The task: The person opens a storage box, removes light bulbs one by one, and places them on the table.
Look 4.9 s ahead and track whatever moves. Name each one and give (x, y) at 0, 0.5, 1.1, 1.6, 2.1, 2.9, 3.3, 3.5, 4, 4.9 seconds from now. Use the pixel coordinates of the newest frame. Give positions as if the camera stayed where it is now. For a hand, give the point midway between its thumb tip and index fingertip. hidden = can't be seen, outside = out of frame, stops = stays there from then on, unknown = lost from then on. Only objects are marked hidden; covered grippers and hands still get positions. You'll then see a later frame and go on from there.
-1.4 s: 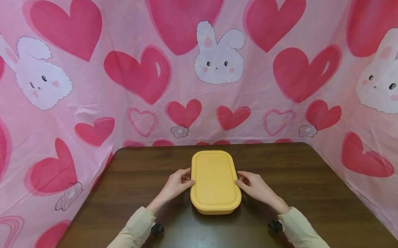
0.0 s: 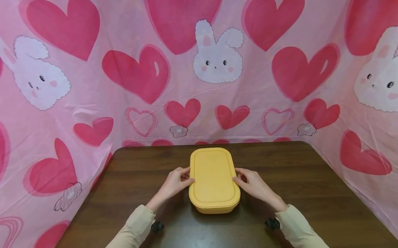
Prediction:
yellow plastic lid: (213, 176) (207, 175) (190, 178) (170, 180) (151, 184) (142, 190) stops
left hand: (193, 176) (186, 174) (169, 176) (149, 178) (129, 185) (122, 192) (124, 192) (125, 193) (123, 195) (126, 190)
right hand: (234, 176) (227, 177) (211, 181) (191, 184) (172, 185) (162, 193) (163, 195) (163, 197) (164, 195) (160, 194)

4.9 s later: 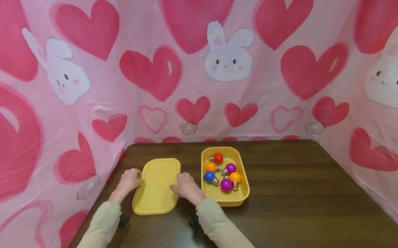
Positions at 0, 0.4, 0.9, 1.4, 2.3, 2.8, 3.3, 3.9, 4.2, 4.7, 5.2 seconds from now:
purple light bulb: (226, 185) (226, 185) (226, 185) (226, 185) (226, 185) (226, 185) (223, 185) (221, 186) (220, 186) (220, 189) (226, 177)
left hand: (140, 183) (157, 173) (177, 168) (193, 169) (207, 180) (207, 181) stops
right hand: (173, 187) (181, 175) (201, 167) (213, 171) (225, 182) (228, 188) (225, 189) (221, 189) (220, 190) (218, 192) (224, 180)

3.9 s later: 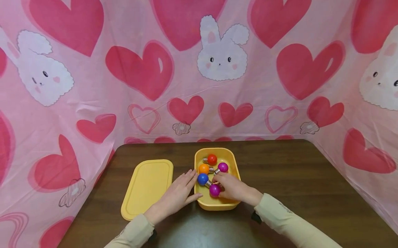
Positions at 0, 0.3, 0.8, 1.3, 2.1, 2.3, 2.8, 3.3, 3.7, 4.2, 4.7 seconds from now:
purple light bulb: (215, 189) (214, 190) (213, 193) (220, 180) (240, 160) (245, 160) (254, 163) (257, 165) stops
right hand: (215, 192) (214, 194) (211, 195) (218, 184) (240, 162) (245, 161) (254, 162) (257, 166) (259, 168) stops

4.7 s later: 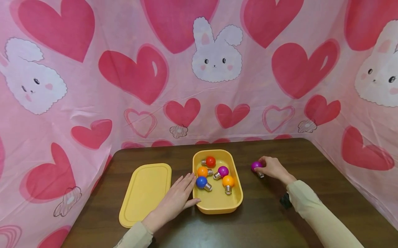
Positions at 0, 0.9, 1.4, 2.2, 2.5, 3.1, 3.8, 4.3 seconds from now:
right hand: (259, 168) (261, 167) (261, 164) (249, 161) (242, 161) (227, 167) (212, 174) (203, 178)

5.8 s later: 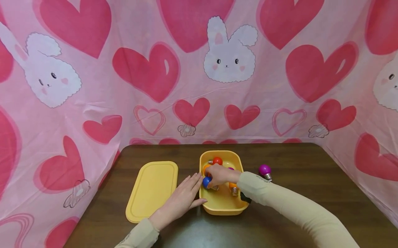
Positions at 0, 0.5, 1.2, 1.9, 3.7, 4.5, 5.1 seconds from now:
blue light bulb: (209, 183) (211, 180) (224, 165) (240, 157) (276, 164) (276, 170) (276, 170)
right hand: (206, 184) (208, 181) (222, 166) (239, 157) (278, 164) (279, 169) (279, 170)

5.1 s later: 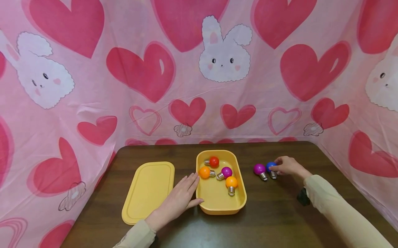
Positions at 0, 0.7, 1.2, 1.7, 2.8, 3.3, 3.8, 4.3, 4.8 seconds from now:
right hand: (275, 168) (275, 169) (275, 169) (275, 168) (264, 158) (243, 158) (223, 161) (211, 167) (205, 168)

